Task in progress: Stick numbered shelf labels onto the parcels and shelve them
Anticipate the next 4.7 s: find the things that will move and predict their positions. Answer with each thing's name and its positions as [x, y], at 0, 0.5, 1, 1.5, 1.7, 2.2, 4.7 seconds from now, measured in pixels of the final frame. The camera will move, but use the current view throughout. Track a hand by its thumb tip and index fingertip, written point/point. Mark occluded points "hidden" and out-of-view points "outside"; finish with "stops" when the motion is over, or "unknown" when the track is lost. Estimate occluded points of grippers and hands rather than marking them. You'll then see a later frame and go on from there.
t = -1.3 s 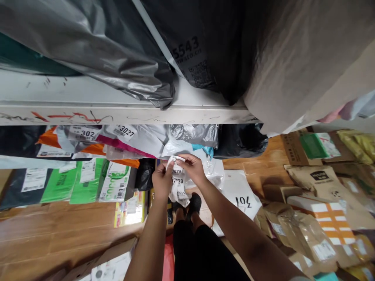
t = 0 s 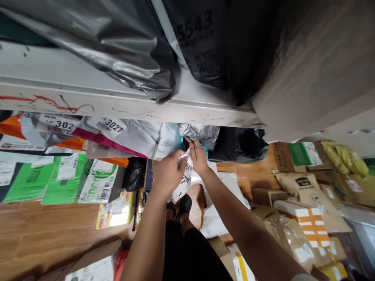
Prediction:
strip of numbered labels: [183, 176] [190, 162] [173, 171] [167, 200] [168, 197] [191, 174] [253, 173]
white label 3029: [187, 166] [191, 147] [172, 159] [168, 186] [170, 184] [191, 160] [224, 154]
white label 3030: hidden [191, 156] [180, 175] [166, 203] [167, 200] hidden [221, 134]
left hand: [187, 158]/[187, 158] [187, 144]/[189, 142] [168, 154]/[166, 159] [165, 180]/[163, 183] [166, 177]/[163, 179] [190, 153]/[190, 150] [255, 151]/[248, 150]
right hand: [191, 145]/[187, 138] [196, 141]/[195, 146] [176, 145]/[175, 145] [164, 148]/[163, 146] [167, 148]/[168, 142] [196, 149]/[189, 147] [289, 161]/[272, 154]

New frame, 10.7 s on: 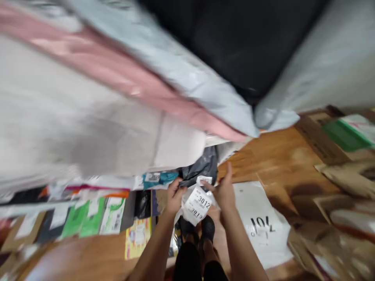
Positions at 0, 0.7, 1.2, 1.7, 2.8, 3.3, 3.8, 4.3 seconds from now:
strip of numbered labels: [197, 206] outside hidden hidden hidden hidden hidden outside
white label 3012: [202, 201] outside hidden hidden hidden hidden hidden outside
left hand: [188, 187]/[188, 185] [154, 204]/[158, 205] unknown

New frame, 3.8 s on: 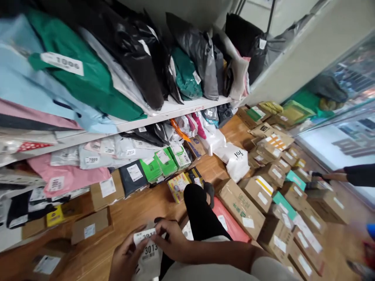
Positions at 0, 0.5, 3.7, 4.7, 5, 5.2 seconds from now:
strip of numbered labels: [148, 251] [194, 194] [204, 187] [202, 188] [197, 185] [198, 180]
white label 3012: [145, 235] [192, 186] [207, 176] [200, 177] [200, 173] [201, 171]
left hand: [147, 243]/[145, 244] [192, 186]/[193, 185] [203, 185]/[201, 186] [199, 184]/[198, 185] [198, 183]/[198, 183] [197, 178]/[198, 179]
right hand: [153, 238]/[156, 238] [196, 185]/[195, 183] [209, 172]/[210, 173] [199, 175]/[200, 176] [200, 171]/[201, 172] [201, 169]/[201, 169]

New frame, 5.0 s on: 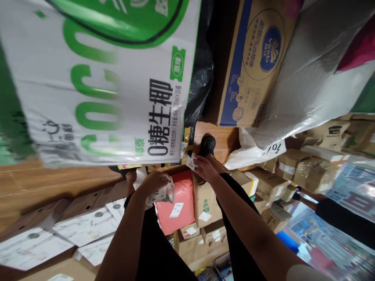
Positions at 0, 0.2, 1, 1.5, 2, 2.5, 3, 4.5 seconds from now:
strip of numbered labels: [159, 190] [165, 204] [171, 255] [170, 205] [170, 201] [168, 217] outside hidden
white label 3012: [190, 162] [199, 186] [224, 252] hidden hidden hidden hidden hidden
left hand: [167, 183]/[169, 184] [165, 195]/[170, 197] [152, 206]/[150, 192] [156, 194]/[154, 191] [166, 203]/[164, 205] [164, 211]/[168, 208] outside unknown
right hand: [194, 161]/[196, 160] [201, 180]/[201, 171] [227, 235]/[216, 205] [179, 181]/[183, 170] unknown

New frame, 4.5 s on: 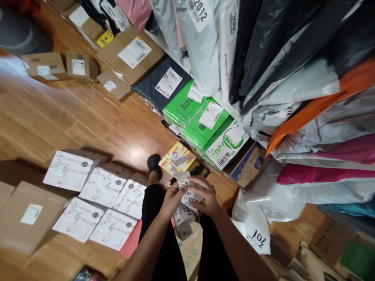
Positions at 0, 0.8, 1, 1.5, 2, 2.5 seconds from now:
strip of numbered labels: [186, 205] [200, 198] [202, 201] [204, 203] [206, 203] [205, 207]
left hand: [186, 186]/[188, 184] [199, 186]/[197, 192] [200, 187]/[199, 192] [203, 189]/[202, 193] [206, 193]/[204, 199] [207, 196]/[205, 204]
right hand: [191, 199]/[188, 185] [208, 188]/[208, 189] [208, 189]/[207, 190] [212, 195]/[210, 194] [215, 202]/[213, 199] [217, 207]/[214, 203]

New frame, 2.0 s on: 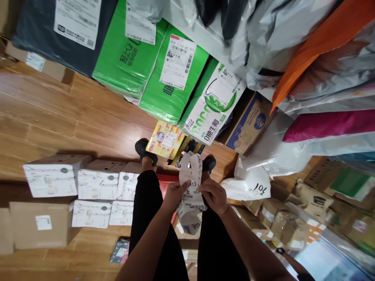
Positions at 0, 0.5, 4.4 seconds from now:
strip of numbered labels: [191, 195] [191, 199] [180, 171]
left hand: [190, 182]/[191, 188] [193, 184]/[193, 193] [182, 164]/[181, 158]
right hand: [202, 191]/[198, 190] [205, 197]/[200, 195] [199, 163]/[196, 165]

